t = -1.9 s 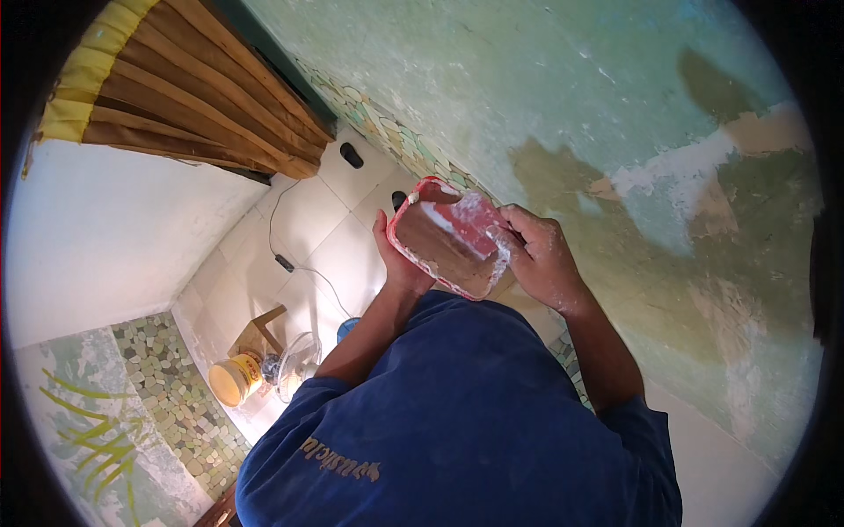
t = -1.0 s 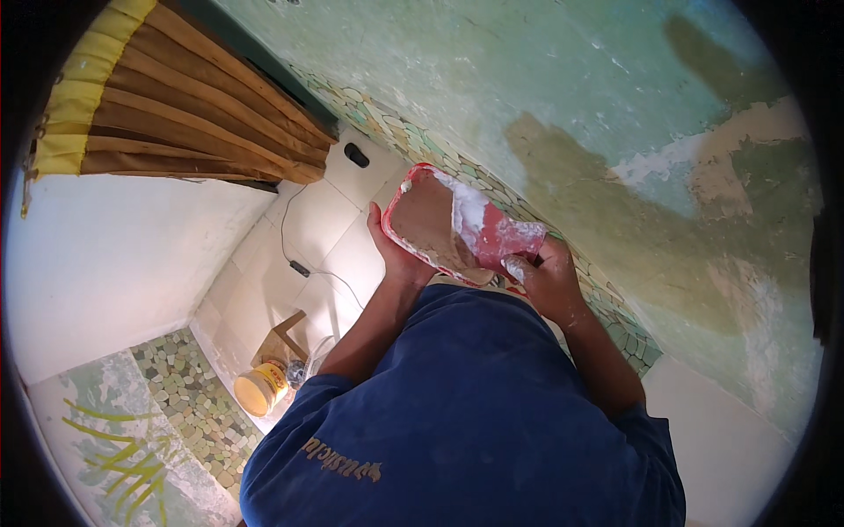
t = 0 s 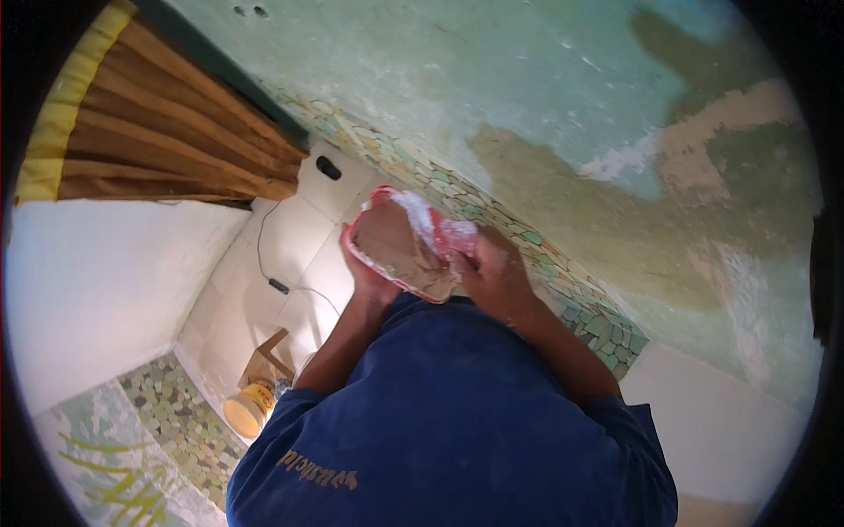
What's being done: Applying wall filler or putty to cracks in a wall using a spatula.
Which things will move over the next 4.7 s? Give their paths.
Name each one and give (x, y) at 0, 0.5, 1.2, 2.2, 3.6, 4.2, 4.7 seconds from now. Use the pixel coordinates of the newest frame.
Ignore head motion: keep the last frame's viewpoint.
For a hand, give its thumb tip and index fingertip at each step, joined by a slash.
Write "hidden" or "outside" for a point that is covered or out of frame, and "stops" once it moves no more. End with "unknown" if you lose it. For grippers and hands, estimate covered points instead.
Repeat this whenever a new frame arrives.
red tub of wall putty: (402, 246) (357, 261) (279, 285) (326, 287) (323, 224) (311, 167) (341, 172)
red plastic putty spatula: (437, 231) (376, 234) (283, 255) (329, 263) (331, 211) (324, 156) (349, 169)
left hand: (352, 219)/(392, 201) (312, 246)/(339, 224) (246, 296)/(258, 261) (298, 289)/(308, 260) (303, 223)/(311, 213) (286, 153)/(309, 143) (321, 149)/(344, 146)
right hand: (453, 254)/(460, 235) (431, 200)/(447, 150) (510, 55)/(503, 32) (468, 121)/(465, 108) (491, 103)/(493, 96) (474, 109)/(476, 101) (357, 173)/(360, 163)

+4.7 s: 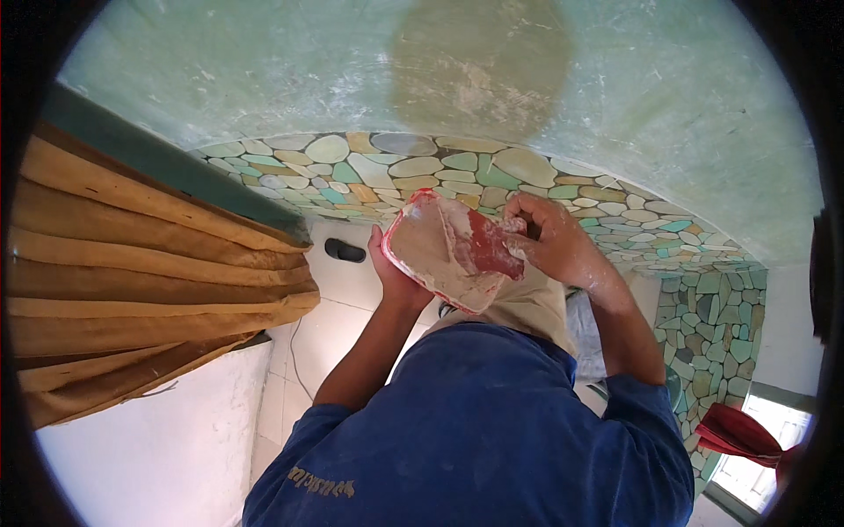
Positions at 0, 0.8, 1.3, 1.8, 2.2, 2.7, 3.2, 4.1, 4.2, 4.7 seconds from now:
red tub of wall putty: (442, 254) (554, 259) (536, 286) (494, 306) (507, 309) (543, 296) (541, 297) (524, 297) stops
red plastic putty spatula: (481, 242) (662, 250) (775, 234) (780, 145) (757, 166) (748, 223) (802, 190) hidden (784, 148) (783, 149)
left hand: (379, 223)/(424, 199) (518, 212)/(556, 208) (492, 264)/(521, 241) (452, 293)/(488, 269) (463, 300)/(501, 273) (507, 276)/(544, 260) (504, 280)/(538, 264) (485, 284)/(520, 264) stops
right hand: (506, 243)/(501, 221) (676, 275)/(667, 252) (769, 258)/(771, 238) (771, 171)/(786, 160) (749, 195)/(764, 178) (749, 244)/(749, 231) (794, 212)/(808, 197) unknown

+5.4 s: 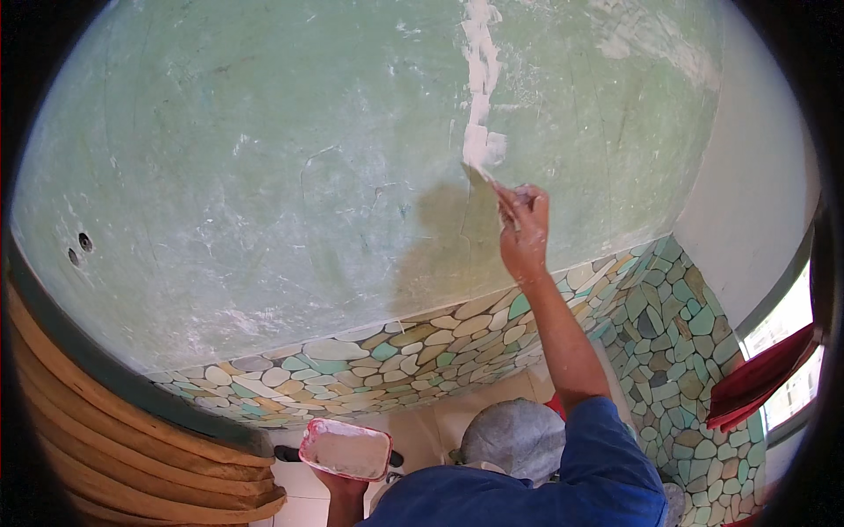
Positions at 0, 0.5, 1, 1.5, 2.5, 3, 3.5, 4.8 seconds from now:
red plastic putty spatula: (493, 184) (477, 168) (481, 209) (484, 213) (483, 219) (492, 175) (498, 209) (474, 226)
right hand: (511, 215)/(497, 185) (494, 189)/(484, 168) (504, 226)/(482, 209) (507, 233)/(488, 210) (493, 219)/(490, 222) (510, 177)/(499, 171) (511, 218)/(506, 206) (493, 252)/(470, 232)

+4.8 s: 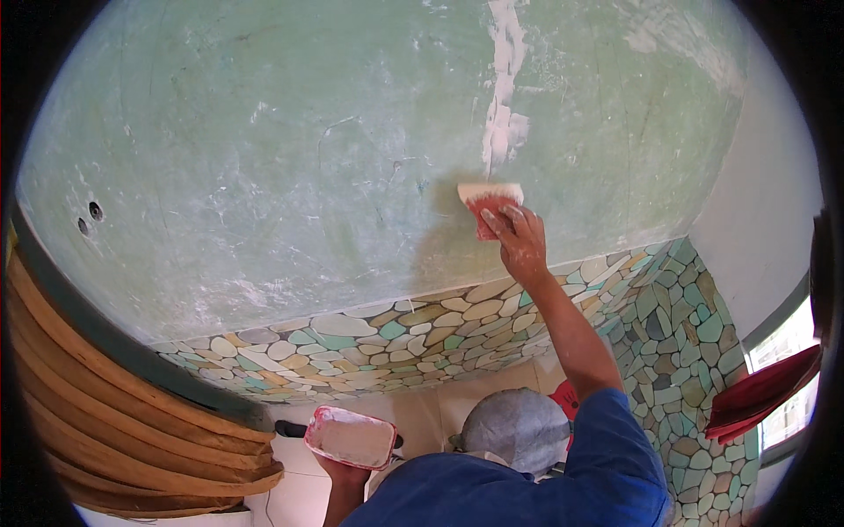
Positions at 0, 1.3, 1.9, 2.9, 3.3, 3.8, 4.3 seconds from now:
red plastic putty spatula: (492, 207) (493, 176) (512, 149) (480, 188) (508, 127) (505, 119) (501, 179)
right hand: (510, 235)/(488, 212) (496, 205)/(483, 179) (529, 165)/(525, 154) (484, 201)/(486, 194) (508, 149)/(509, 142) (510, 140)/(510, 134) (505, 196)/(507, 188)

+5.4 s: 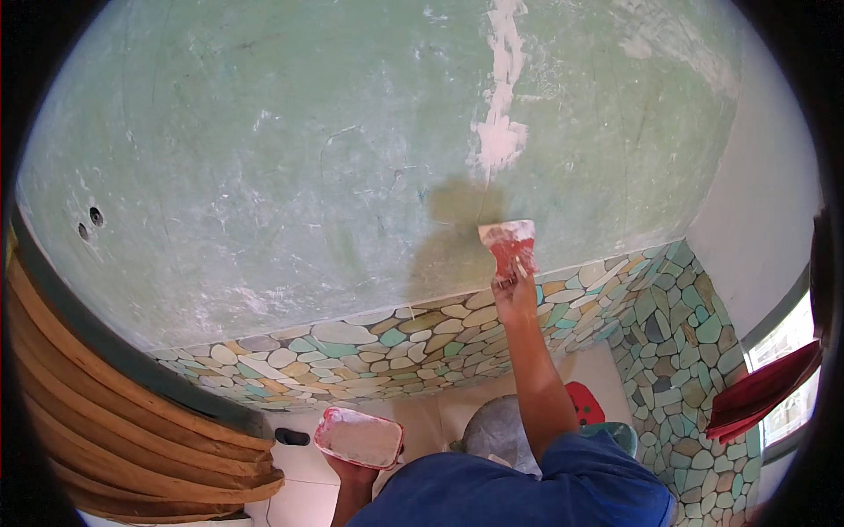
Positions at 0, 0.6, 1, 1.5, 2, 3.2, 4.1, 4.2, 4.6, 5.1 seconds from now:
red tub of wall putty: (359, 439) (392, 414) (383, 419) (366, 413) (367, 423) (348, 441) stops
red plastic putty spatula: (509, 246) (436, 390) (429, 417) (415, 404) (489, 346) (472, 249) (488, 207) (486, 218) (497, 178) (490, 223)
left hand: (323, 432)/(344, 418) (333, 406)/(367, 379) (318, 409)/(355, 380) (306, 402)/(342, 374) (316, 410)/(343, 390) (300, 433)/(323, 414) stops
right hand: (513, 261)/(514, 257) (463, 400)/(459, 390) (449, 426)/(444, 417) (432, 418)/(427, 406) (498, 367)/(494, 348) (487, 269)/(480, 249) (491, 237)/(481, 206) (489, 244)/(479, 218) (499, 211)/(490, 182) (492, 248)/(481, 224)

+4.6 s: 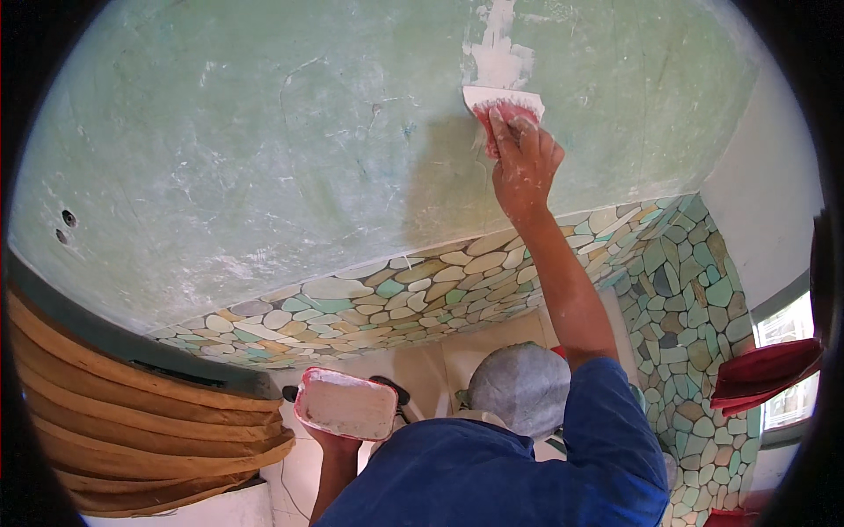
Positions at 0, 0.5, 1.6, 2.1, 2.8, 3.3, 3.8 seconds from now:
red plastic putty spatula: (502, 115) (494, 166) (485, 175) (515, 203) (528, 198) (465, 197) (467, 197)
right hand: (505, 153)/(494, 119) (497, 194)/(483, 167) (488, 203)/(470, 178) (515, 226)/(513, 201) (555, 210)/(543, 194) (491, 227)/(477, 209) (495, 216)/(472, 208)

